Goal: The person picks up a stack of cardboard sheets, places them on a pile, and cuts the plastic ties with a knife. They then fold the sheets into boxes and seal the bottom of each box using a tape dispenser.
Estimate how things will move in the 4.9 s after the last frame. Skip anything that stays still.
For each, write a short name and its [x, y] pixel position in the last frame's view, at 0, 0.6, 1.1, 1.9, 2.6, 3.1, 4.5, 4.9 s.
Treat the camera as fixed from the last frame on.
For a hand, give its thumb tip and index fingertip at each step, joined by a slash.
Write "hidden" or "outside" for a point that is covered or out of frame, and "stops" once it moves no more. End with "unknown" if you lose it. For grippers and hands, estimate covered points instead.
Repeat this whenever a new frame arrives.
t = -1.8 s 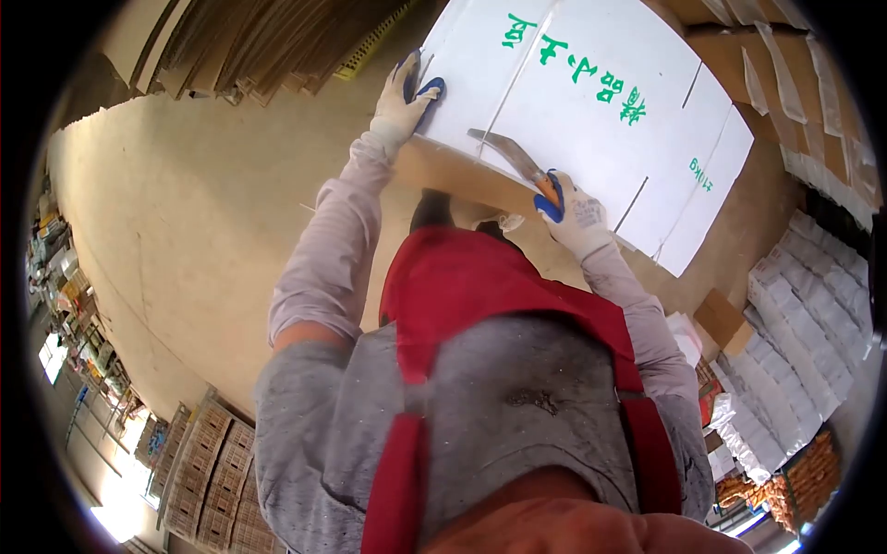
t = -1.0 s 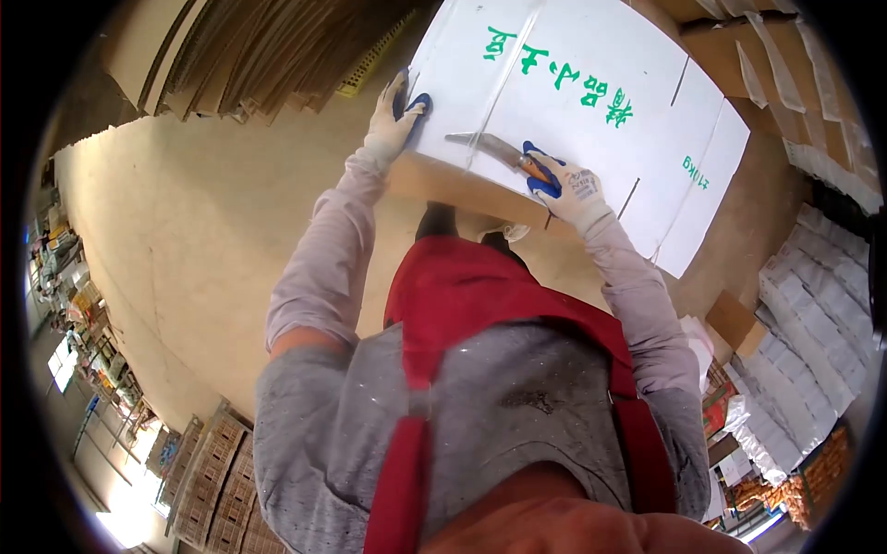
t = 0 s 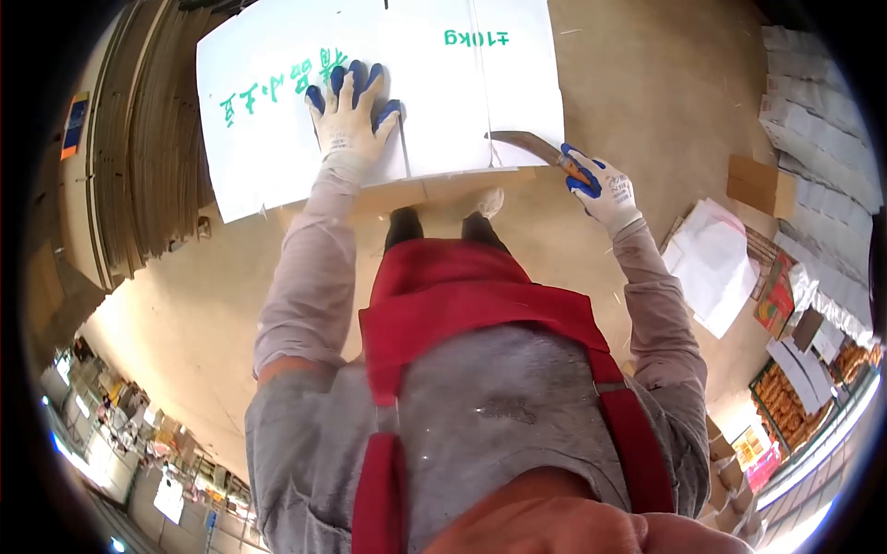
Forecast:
curved knife with wooden handle: [541, 148] [509, 180] [536, 170] [505, 162] [417, 187] [317, 188] [230, 120] [317, 65]
stack of flat white cardboard sheets: [381, 97] [381, 97] [381, 99] [385, 109] [368, 83] stops
left hand: [387, 116]/[376, 78] [390, 114]/[376, 75] [355, 179]/[334, 156] [349, 159]/[335, 130] [353, 178]/[339, 146] [277, 204]/[263, 198] [286, 200]/[272, 189] [233, 213]/[240, 201]
right hand: [573, 188]/[568, 150] [562, 226]/[545, 192] [547, 188]/[549, 166] [534, 184]/[531, 155] [464, 205]/[449, 176] [368, 194]/[350, 168] [352, 93]/[354, 57] [400, 65]/[395, 29]

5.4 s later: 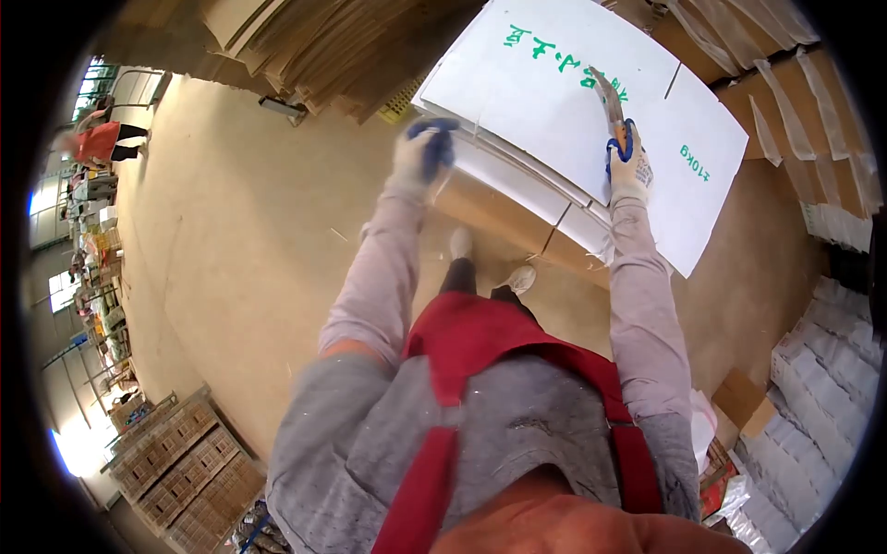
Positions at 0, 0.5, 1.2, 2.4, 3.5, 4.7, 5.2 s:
curved knife with wooden handle: [614, 108] [614, 106] [723, 206] outside stops
blue and orange tape dispenser: hidden hidden hidden outside [615, 383] hidden hidden
white cardboard box with green lettering: hidden hidden hidden hidden [577, 182] [692, 197] [673, 222]
left hand: [441, 132]/[451, 128] [487, 135]/[477, 128] [622, 264]/[607, 246] [258, 2]/outside [609, 99]/[611, 76] [618, 114]/[650, 101] [626, 343]/[618, 282]
right hand: [612, 145]/[630, 123] [610, 144]/[630, 123] [715, 229]/[716, 214] outside [608, 395]/[617, 385] [785, 250]/[789, 256] [803, 230]/[793, 240]

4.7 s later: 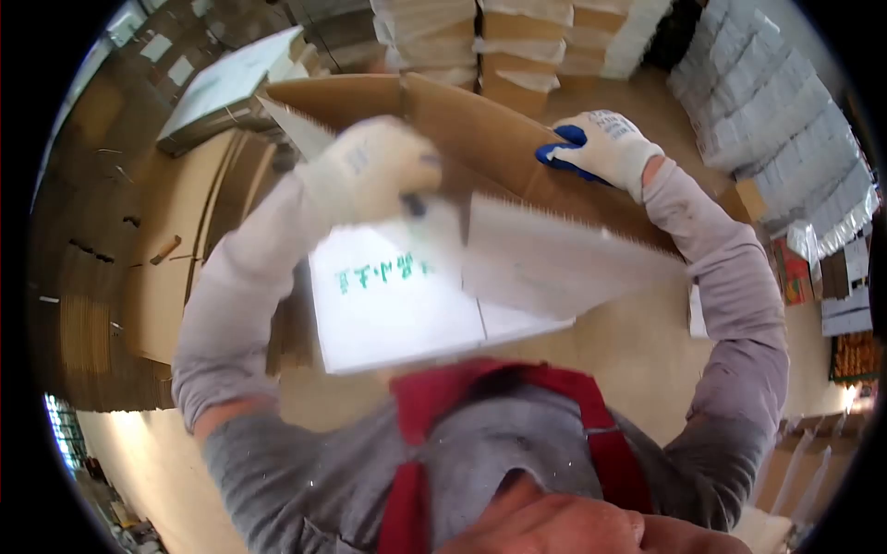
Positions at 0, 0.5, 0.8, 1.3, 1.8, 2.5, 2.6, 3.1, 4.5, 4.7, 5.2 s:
blue and orange tape dispenser: hidden hidden hidden [530, 143] [531, 115] [510, 165] [507, 164] [477, 158] [646, 306] [595, 367] [649, 309]
white cardboard box with green lettering: [485, 208] [502, 225] [486, 211] [474, 218] [495, 223] [450, 209] [450, 209] [463, 199] [617, 154] [659, 170] [659, 170]
white cardboard box with green lettering: hidden hidden hidden hidden hidden hidden hidden hidden [483, 257] [469, 253] [512, 242]
left hand: [409, 226]/[414, 203] [555, 302]/[520, 284] [505, 210]/[486, 195] [381, 103]/[382, 80] [455, 89]/[434, 89] [459, 150]/[475, 154] [485, 164]/[493, 163] [416, 91]/[409, 103] [536, 41]/[526, 12] [438, 210]/[430, 186] [402, 169]/[418, 147]
right hand: [551, 153]/[568, 145] [560, 121]/[570, 129] [555, 133]/[564, 137] [512, 184]/[512, 167] [555, 151]/[541, 130] [550, 194]/[537, 163] [550, 196]/[536, 166] [510, 173]/[498, 163] [651, 326]/[666, 307] [614, 373]/[609, 362] [648, 312]/[649, 301]

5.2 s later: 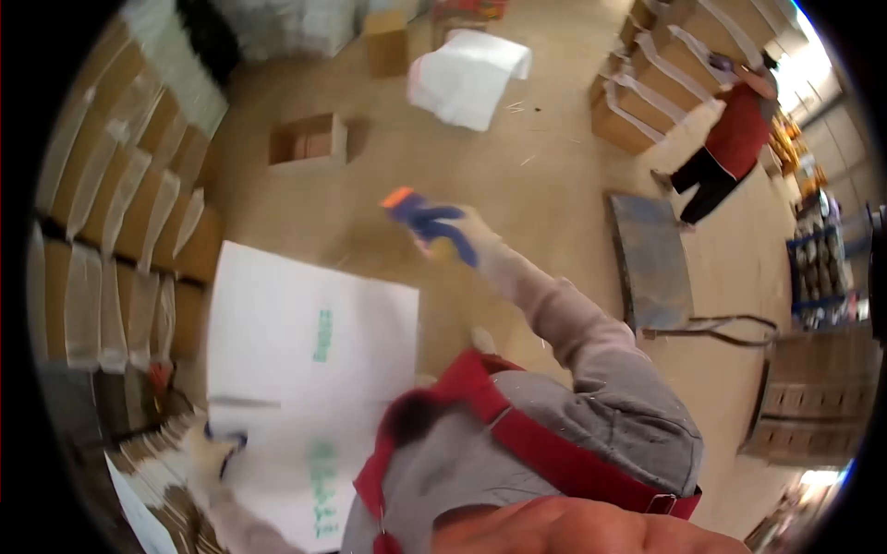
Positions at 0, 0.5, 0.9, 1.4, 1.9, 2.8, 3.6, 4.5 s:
blue and orange tape dispenser: [423, 224] hidden hidden hidden [204, 352] [247, 415] [232, 438] [416, 236]
white cardboard box with green lettering: [308, 395] [319, 361] [276, 473] [279, 434] [288, 439] [279, 446] [312, 374] [267, 228]
left hand: [236, 448]/[218, 422] [261, 406]/[241, 391] [416, 450]/[381, 439] [220, 407]/[195, 406] [158, 449]/[153, 447] [196, 440]/[223, 438] [180, 394]/[183, 402] [114, 311]/[90, 301]
right hand: [425, 228]/[415, 221] [272, 330]/[279, 311] [172, 351]/[184, 331] [180, 339]/[194, 326] [247, 380]/[230, 381] [280, 404]/[272, 402] [257, 417]/[241, 409] [444, 241]/[430, 221]

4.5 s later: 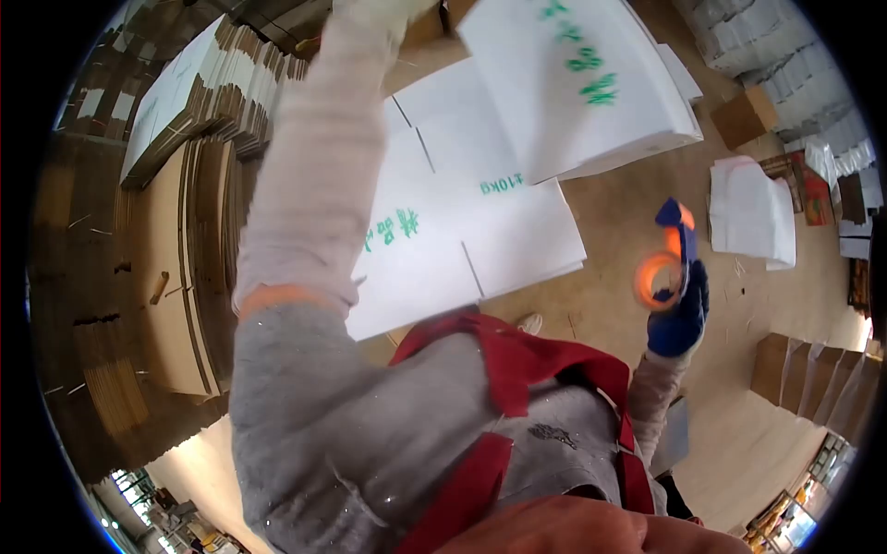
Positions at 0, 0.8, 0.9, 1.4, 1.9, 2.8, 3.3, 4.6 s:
blue and orange tape dispenser: [671, 256] [683, 93] [587, 102] [568, 75] [550, 52] [436, 155] [461, 157] [420, 130]
white cardboard box with green lettering: [582, 83] [614, 119] stops
white cardboard box with green lettering: [450, 215] [465, 171] [469, 170] [459, 205] [447, 181] [446, 202] [412, 191] [412, 191]
left hand: outside [381, 171]/[385, 140] [409, 190]/[405, 161] [602, 353]/[578, 284] [419, 74]/[397, 45] [381, 48]/[363, 55] [365, 98]/[393, 120] [363, 84]/[366, 74]
right hand: [676, 285]/[689, 266] [718, 96]/[698, 87] [602, 136]/[599, 106] [508, 67]/[530, 72] [542, 81]/[555, 86] [486, 200]/[470, 185] [506, 216]/[494, 209] [476, 161]/[459, 145]

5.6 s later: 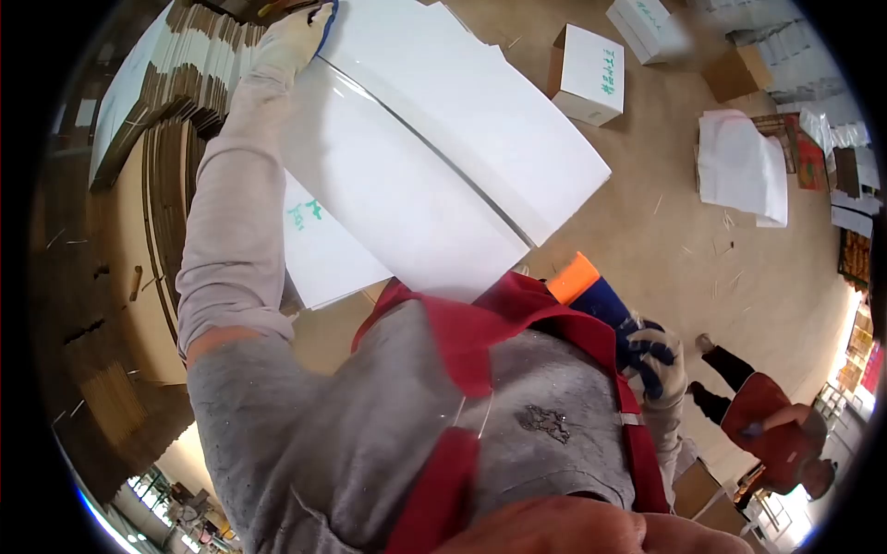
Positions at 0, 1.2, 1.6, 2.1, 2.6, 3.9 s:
blue and orange tape dispenser: [593, 298] [587, 255] [705, 205] [600, 81] [541, 2] [387, 73]
white cardboard box with green lettering: [443, 152] [622, 8] stops
white cardboard box with green lettering: hidden [435, 119] [465, 109] [516, 119] [413, 153] [402, 140]
left hand: [320, 9]/[305, 11] [378, 75]/[373, 60] [335, 58]/[361, 28] [428, 105]/[438, 77] [554, 253]/[529, 216] outside/[318, 11]
right hand: [634, 358]/[626, 339] [587, 263]/[592, 244] [701, 223]/[706, 208] [601, 117]/[597, 89] [541, 39]/[553, 40] [490, 124]/[474, 93]

